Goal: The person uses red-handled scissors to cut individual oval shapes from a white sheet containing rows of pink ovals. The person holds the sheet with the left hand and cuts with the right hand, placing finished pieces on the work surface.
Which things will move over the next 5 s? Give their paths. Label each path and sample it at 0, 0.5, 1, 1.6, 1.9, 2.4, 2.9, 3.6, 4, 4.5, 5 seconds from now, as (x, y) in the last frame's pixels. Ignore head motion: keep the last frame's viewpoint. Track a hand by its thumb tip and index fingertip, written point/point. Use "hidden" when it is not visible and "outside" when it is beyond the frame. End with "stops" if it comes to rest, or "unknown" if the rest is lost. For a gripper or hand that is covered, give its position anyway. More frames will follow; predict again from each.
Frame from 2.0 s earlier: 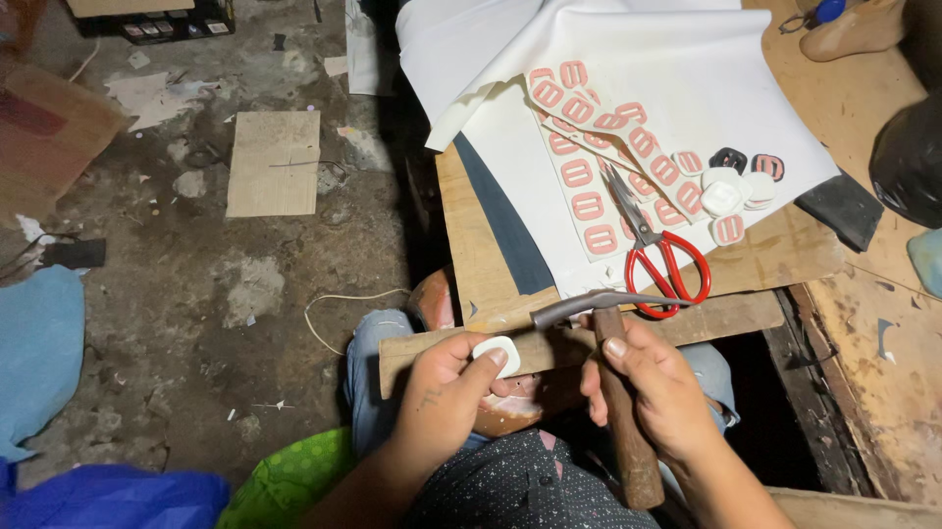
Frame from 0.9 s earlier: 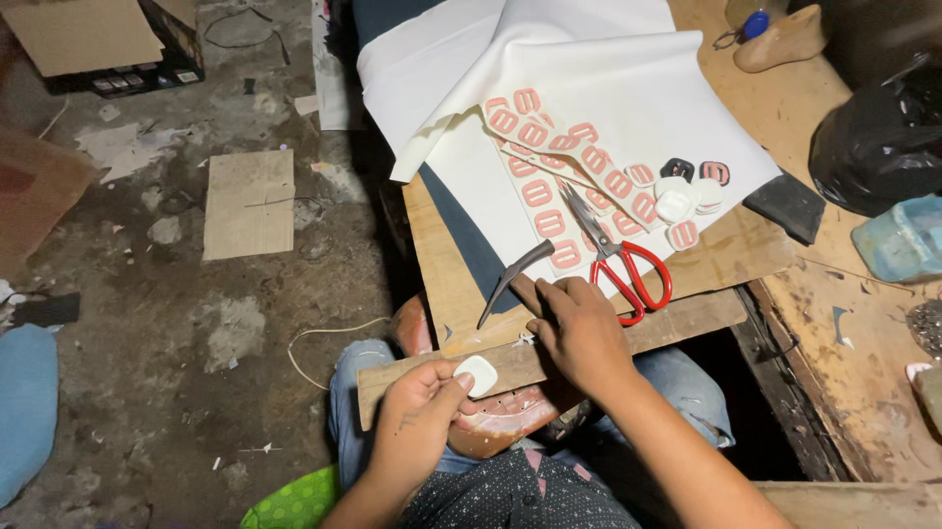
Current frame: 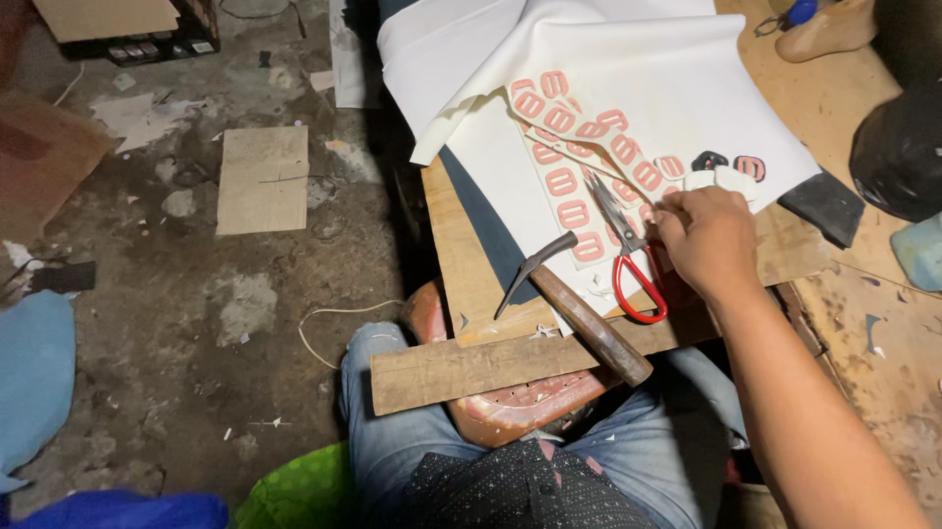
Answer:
red-handled scissors: (631, 247) (631, 247) (631, 247) (631, 247) (631, 247) (627, 248) (665, 274) (549, 401) (534, 399) stops
white strip with pink ovals: (598, 165) (598, 165) (594, 166) (545, 198) (487, 298) (536, 266) (514, 261) (518, 276) (516, 286) (515, 287) (529, 268)
right hand: (661, 213)/(671, 204) (638, 216)/(653, 206) (644, 208)/(656, 196) (597, 252)/(601, 236) (573, 338)/(575, 309) (629, 291)/(656, 255) (663, 334)/(657, 305) (553, 429)/(554, 430) (541, 432)/(568, 432) (542, 428)/(556, 443) (538, 429)/(574, 434)

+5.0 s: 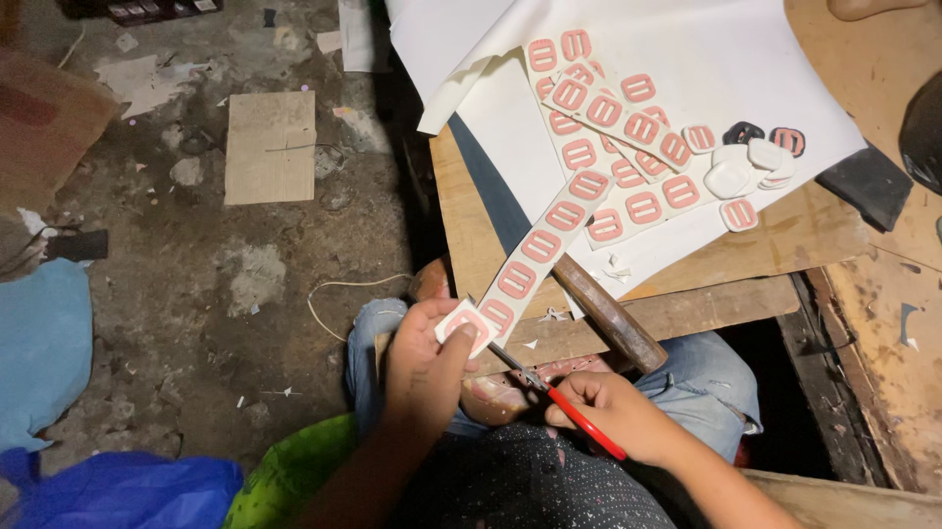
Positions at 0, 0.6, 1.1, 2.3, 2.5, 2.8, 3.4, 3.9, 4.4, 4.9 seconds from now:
red-handled scissors: (545, 388) (556, 416) (581, 394) (546, 389) (544, 390) (547, 411) (580, 393) (558, 379) stops
white strip with pink ovals: (542, 247) (538, 253) (527, 266) (548, 272) (548, 272) (545, 272) (531, 288) (533, 298) stops
white cut piece with pink oval: (465, 328) (616, 236) stops
white cut piece with pink oval: hidden hidden hidden (473, 304) (591, 218) (595, 206) stops
left hand: (475, 329)/(470, 306) (500, 332)/(483, 299) (480, 325)/(487, 309) (485, 314)/(478, 284) (525, 285)/(505, 231) (503, 318)/(488, 272) (486, 319)/(492, 306) (484, 328)/(480, 303) stops
right hand: (547, 411)/(583, 417) (559, 456)/(581, 440) (582, 423)/(572, 412) (543, 414)/(579, 419) (540, 418)/(576, 418) (562, 445)/(568, 430) (582, 425)/(575, 422) (556, 407)/(570, 415) (561, 414)/(557, 414) (558, 404)/(568, 418)

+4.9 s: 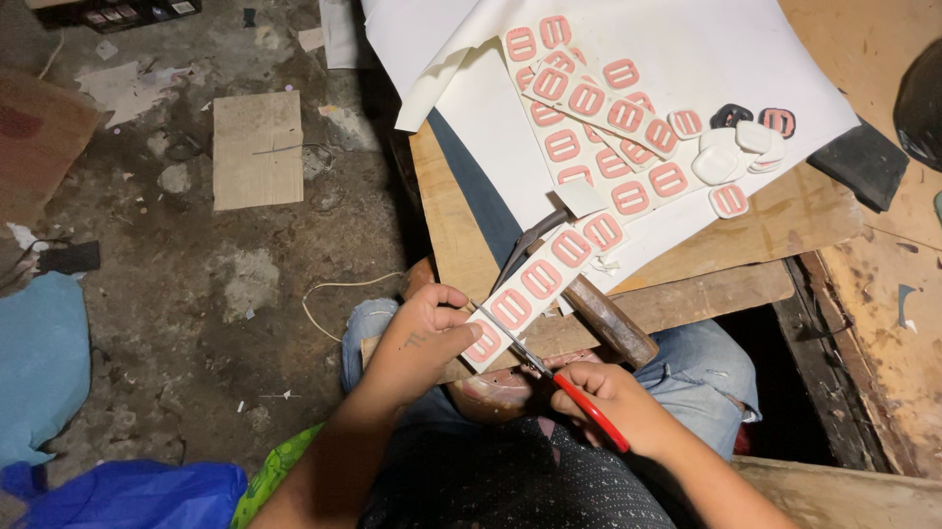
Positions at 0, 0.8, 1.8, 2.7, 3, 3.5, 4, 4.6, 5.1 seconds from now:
red-handled scissors: (549, 375) (542, 398) (583, 333) (591, 366) (588, 353) (598, 350) (616, 314) (590, 341) (587, 346)
white strip with pink ovals: (525, 295) (517, 304) (527, 321) (518, 274) (533, 277) (516, 295) (524, 249) (545, 254) (548, 264)
left hand: (475, 329)/(467, 305) (489, 325)/(475, 291) (509, 372)/(498, 312) (518, 275)/(528, 268) (533, 281)/(545, 273) (534, 281)/(544, 275) (521, 253)/(525, 224) (526, 255)/(527, 233) (528, 267)/(530, 246)
right hand: (554, 399)/(565, 412) (551, 429)/(566, 424) (559, 370)/(560, 340) (581, 403)/(583, 391) (580, 387)/(580, 375) (590, 377)/(595, 384) (604, 343)/(600, 337) (580, 367)/(567, 366) (579, 375)/(578, 379)

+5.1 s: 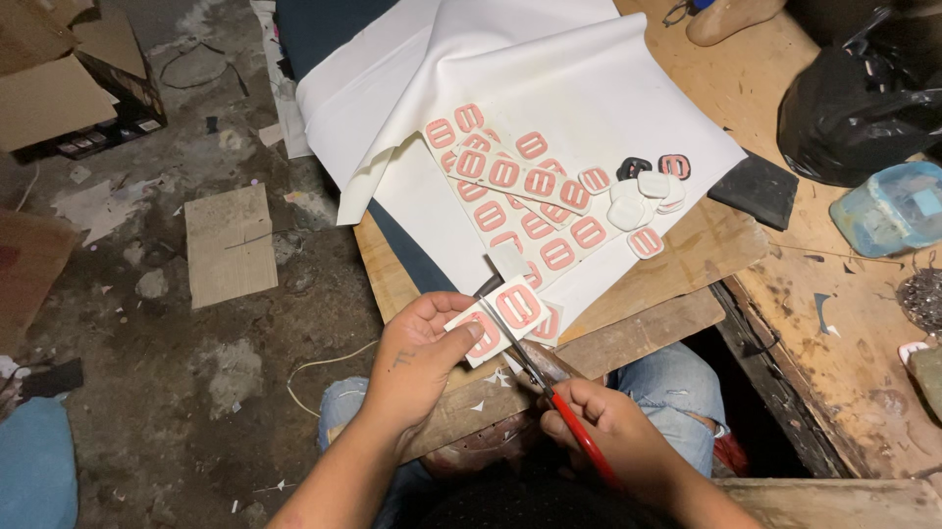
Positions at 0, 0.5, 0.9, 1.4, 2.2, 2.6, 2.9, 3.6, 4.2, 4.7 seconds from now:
red-handled scissors: (549, 391) (550, 385) (552, 363) (514, 406) (523, 412) (521, 418) (521, 418) (537, 413) stops
white strip with pink ovals: (496, 320) (475, 325) (459, 330) (446, 372) (441, 390) (446, 395) (452, 398) (456, 397) (464, 406) (458, 399)
left hand: (476, 327)/(477, 307) (474, 317)/(471, 298) (456, 325)/(450, 304) (446, 374)/(457, 355) (443, 385)/(458, 372) (458, 395)/(471, 381) (461, 396)/(476, 383) (464, 399)/(469, 379) (471, 404)/(482, 391) (464, 401)/(480, 387)
right hand: (545, 421)/(547, 425) (541, 408)/(557, 422) (593, 354)/(533, 405) (516, 443)/(503, 415) (528, 439)/(525, 438) (525, 456)/(521, 442) (522, 454)/(519, 439) (542, 448)/(532, 432) (532, 458)/(525, 440) (542, 456)/(532, 438)

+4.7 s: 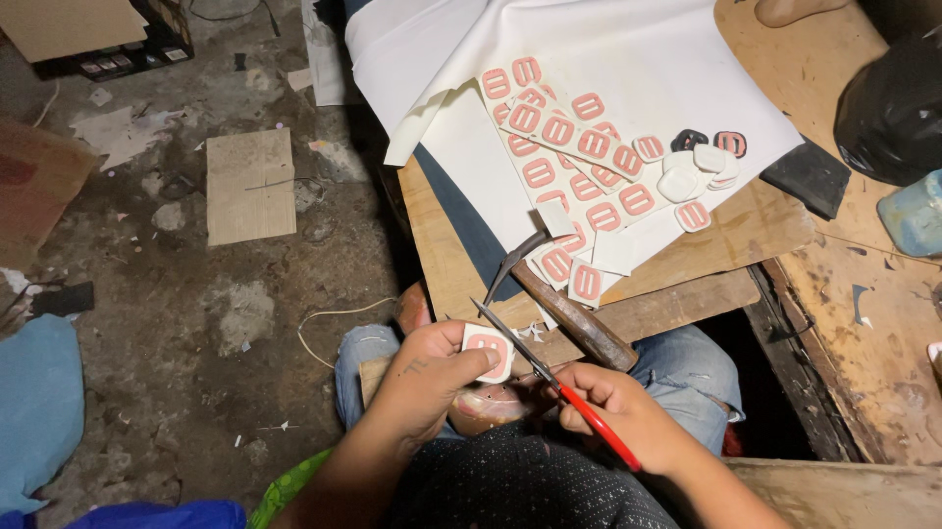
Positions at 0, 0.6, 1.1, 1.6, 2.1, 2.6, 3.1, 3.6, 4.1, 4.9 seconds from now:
red-handled scissors: (556, 384) (550, 385) (551, 386) (579, 364) (639, 250) (659, 241) (557, 355) (537, 370) (542, 372) (544, 360)
white strip with pink ovals: (487, 353) (486, 349) (486, 355) (486, 336) (516, 221) stops
white cut piece with pink oval: (556, 264) (556, 264) (556, 264) (556, 264) (556, 264) (556, 268) (492, 324) (486, 340) (481, 344) (493, 379)
left hand: (492, 356)/(507, 345) (489, 350)/(501, 337) (487, 352)/(504, 342) (492, 335)/(496, 315) (546, 304)/(558, 273) (560, 342)/(573, 299) (495, 327)/(510, 315) (488, 336)/(508, 332) (484, 338)/(503, 334) (509, 388)/(513, 382)
right hand: (560, 418)/(550, 402) (550, 418)/(543, 401) (553, 414)/(543, 402) (569, 399)/(584, 391) (629, 276)/(655, 256) (643, 256)/(664, 240) (549, 381)/(541, 359) (532, 397)/(525, 380) (538, 399)/(532, 389) (528, 380)/(539, 354)

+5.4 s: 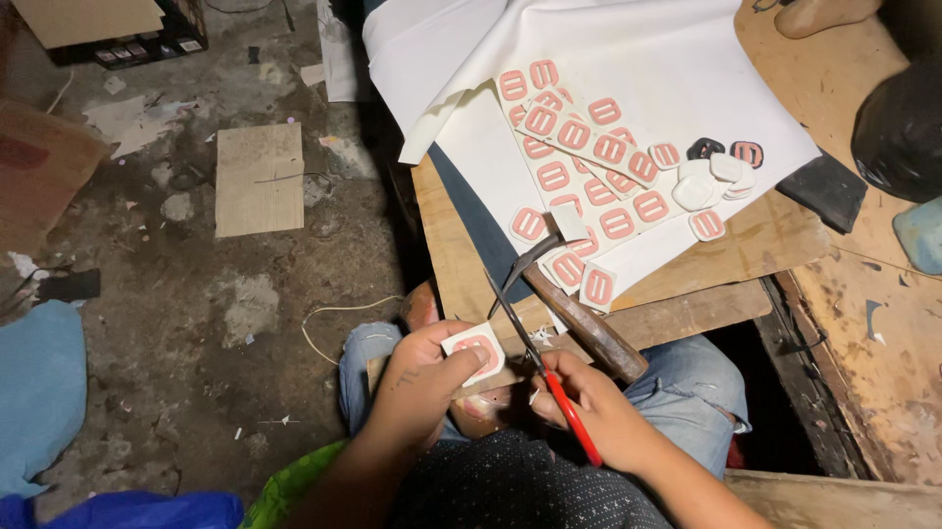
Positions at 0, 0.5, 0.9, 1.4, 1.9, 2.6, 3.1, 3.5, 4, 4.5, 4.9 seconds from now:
red-handled scissors: (545, 370) (536, 382) (545, 389) (543, 385) (546, 389) (547, 387) (551, 393) (582, 385) (622, 351) (607, 355) (558, 372)
white cut piece with pink oval: (568, 222) (568, 222) (568, 222) (568, 222) (568, 222) (568, 222) (568, 222) (568, 222) (569, 226) (538, 245) (506, 325)
white cut piece with pink oval: (474, 354) (481, 362) (472, 353) (476, 351) (479, 353) (485, 359) (481, 365) (491, 334) (506, 279) (522, 224) (522, 224)
left hand: (482, 354)/(494, 342) (489, 362)/(501, 361) (479, 359)/(498, 350) (482, 355)/(497, 344) (482, 356)/(501, 343) (490, 362)/(502, 347) (485, 367)/(500, 355) (493, 341)/(495, 316) (531, 242)/(555, 207) (523, 248)/(531, 239) (505, 327)/(516, 320)
right hand: (534, 401)/(535, 378) (535, 419)/(531, 399) (544, 419)/(538, 408) (542, 418)/(542, 406) (548, 414)/(540, 408) (543, 418)/(541, 405) (552, 425)/(545, 408) (580, 416)/(584, 406) (619, 373)/(603, 371) (606, 374)/(583, 368) (551, 395)/(543, 379)

